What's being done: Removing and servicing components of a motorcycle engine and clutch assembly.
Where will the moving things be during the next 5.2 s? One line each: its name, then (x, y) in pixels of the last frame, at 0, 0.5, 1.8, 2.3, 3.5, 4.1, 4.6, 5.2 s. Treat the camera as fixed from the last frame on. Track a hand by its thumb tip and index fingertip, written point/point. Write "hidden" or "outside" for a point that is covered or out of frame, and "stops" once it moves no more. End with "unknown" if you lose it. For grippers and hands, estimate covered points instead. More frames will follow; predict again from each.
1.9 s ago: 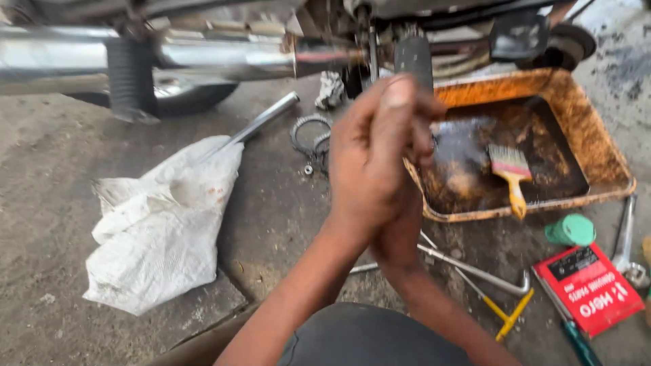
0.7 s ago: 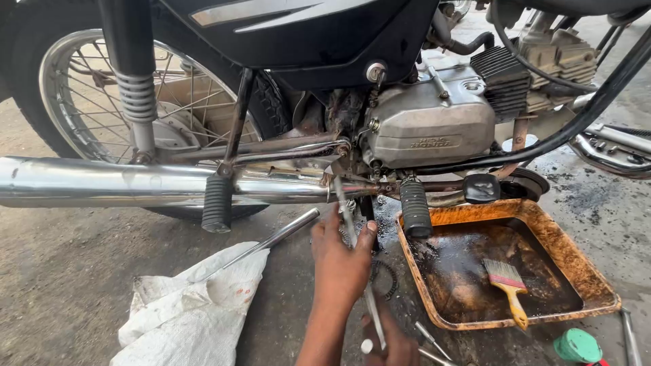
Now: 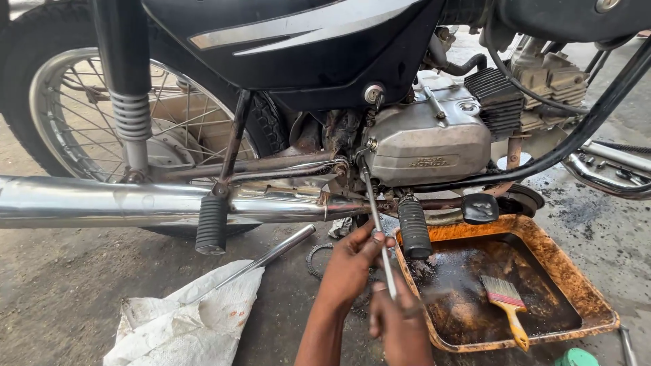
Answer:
steel T-handle socket wrench: (379, 232) (371, 227) (426, 231) (418, 193) (452, 211) (489, 213) (509, 208) (508, 202)
left hand: (381, 236)/(379, 222) (398, 223)/(413, 222) (419, 207)/(408, 193) (410, 173)/(414, 171) (476, 118)/(530, 133) (489, 178)/(482, 174) (492, 175)/(496, 180) (499, 168)/(502, 177)
right hand: (373, 291)/(378, 265) (407, 271)/(422, 267) (432, 280)/(432, 241) (427, 236)/(425, 215) (422, 237)/(421, 227) (499, 285)/(504, 259) (533, 264)/(519, 242) (520, 269)/(521, 227)

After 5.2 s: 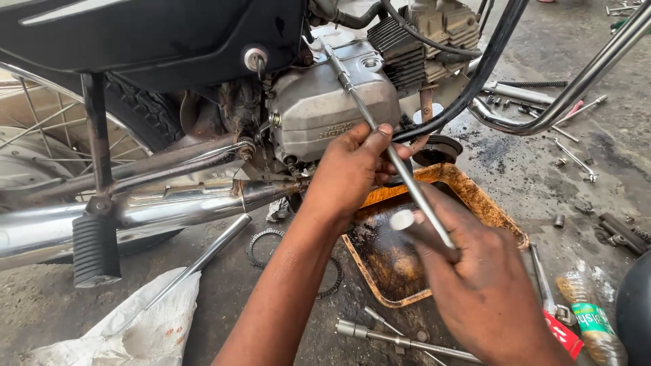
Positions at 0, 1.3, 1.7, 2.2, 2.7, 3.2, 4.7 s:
steel T-handle socket wrench: (398, 163) (394, 164) (389, 148) (389, 175) (366, 135) (472, 187) (436, 142)
left hand: (385, 127)/(393, 136) (384, 126)/(380, 128) (424, 152)/(545, 190) (516, 156)/(556, 181) (564, 102)/(588, 119) (480, 142)/(441, 184) outside/(638, 98)
right hand: (413, 234)/(412, 186) (408, 219)/(412, 230) (429, 247)/(431, 220) (411, 234)/(415, 197) (409, 305)/(411, 294) (512, 239)/(491, 234) (458, 275)/(446, 285)

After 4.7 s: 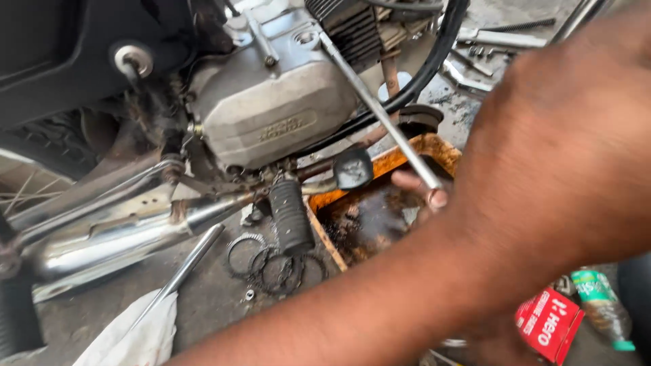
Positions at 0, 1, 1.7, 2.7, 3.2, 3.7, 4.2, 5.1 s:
steel T-handle socket wrench: (392, 127) (407, 206) (396, 196) (400, 211) (374, 213) (365, 215) (377, 206) (376, 225)
left hand: outside (408, 187)/(406, 180) (418, 185)/(397, 177) (396, 226)/(383, 239) (377, 197)/(375, 192) (366, 198)/(369, 194) (372, 195)/(376, 198) (378, 200)/(378, 204)
right hand: (443, 274)/(431, 285) (432, 276)/(415, 257) (423, 260)/(417, 244) (432, 267)/(412, 252) (394, 261)/(393, 241) (377, 252)/(373, 230) (402, 250)/(394, 225) (385, 259)/(387, 250)

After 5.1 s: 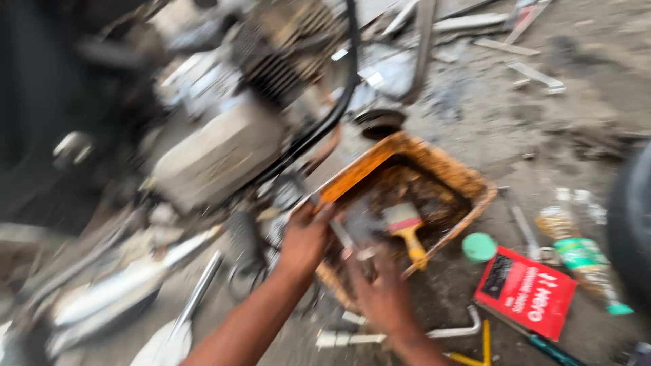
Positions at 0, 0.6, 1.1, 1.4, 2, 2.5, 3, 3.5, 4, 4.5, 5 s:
steel T-handle socket wrench: (336, 229) (308, 233) (327, 221) (327, 226) (321, 263) (284, 271) (268, 243) (268, 244) (272, 243) (282, 244) (276, 241)
left hand: (331, 206)/(336, 209) (329, 253)/(367, 244) (401, 220)/(406, 214) (408, 248)/(405, 210) (307, 235)/(325, 238) (282, 256)/(289, 249) (278, 255)/(278, 242) (275, 256)/(284, 251) (275, 258)/(289, 253) (281, 257)/(288, 253) (273, 256)/(285, 247)
right hand: (346, 259)/(351, 250) (328, 264)/(340, 259) (329, 250)/(334, 245) (341, 258)/(341, 250) (330, 351)/(330, 328) (305, 325)/(306, 311) (292, 292)/(288, 273) (289, 289)/(285, 273) (297, 287)/(296, 270) (307, 295)/(310, 285) (305, 276)/(302, 262)

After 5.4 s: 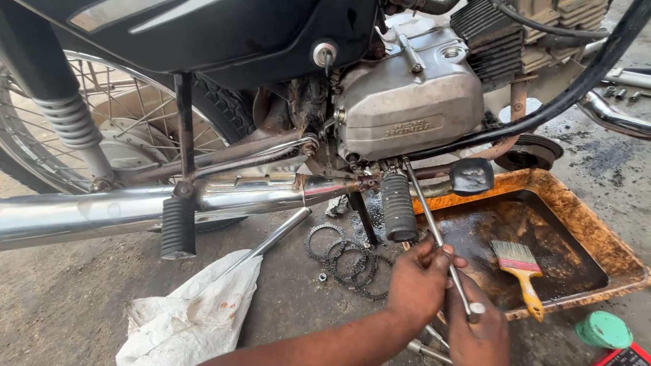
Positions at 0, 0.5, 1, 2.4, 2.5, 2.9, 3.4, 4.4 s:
left hand: (448, 252)/(438, 238) (446, 247)/(450, 249) (449, 245)/(453, 246) (456, 248)/(459, 253) (454, 247)/(459, 256) (451, 255)/(455, 253) (451, 242)/(451, 237) (446, 243)/(449, 235)
right hand: (452, 287)/(452, 267) (446, 288)/(438, 278) (447, 286)/(444, 280) (455, 285)/(435, 280) (456, 283)/(442, 274) (459, 284)/(451, 269) (449, 276)/(445, 267) (447, 280)/(442, 270)

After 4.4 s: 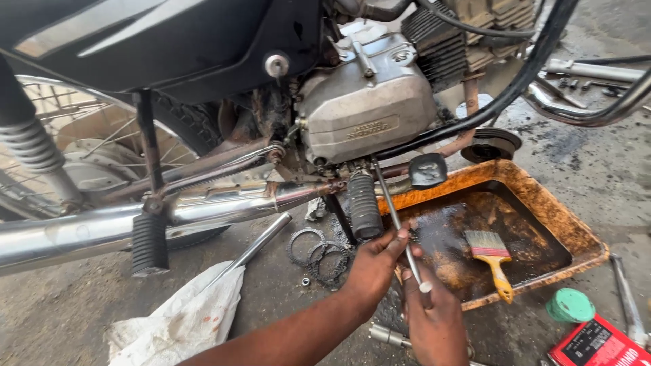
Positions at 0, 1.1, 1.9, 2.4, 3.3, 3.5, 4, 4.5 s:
steel T-handle socket wrench: (400, 229) (398, 235) (391, 245) (408, 262) (352, 258) (340, 235) (332, 235) (336, 254)
left hand: (405, 236)/(410, 228) (401, 235)/(412, 236) (400, 266)/(424, 253) (472, 232)/(481, 227) (351, 257)/(341, 238) (339, 231)/(340, 215) (312, 178)/(310, 168) (306, 186)/(299, 175)
right hand: (408, 271)/(404, 261) (402, 279)/(399, 269) (407, 295)/(414, 267) (412, 292)/(415, 277) (363, 323)/(363, 304) (348, 288)/(353, 272) (331, 272)/(335, 254) (335, 284)/(344, 266)

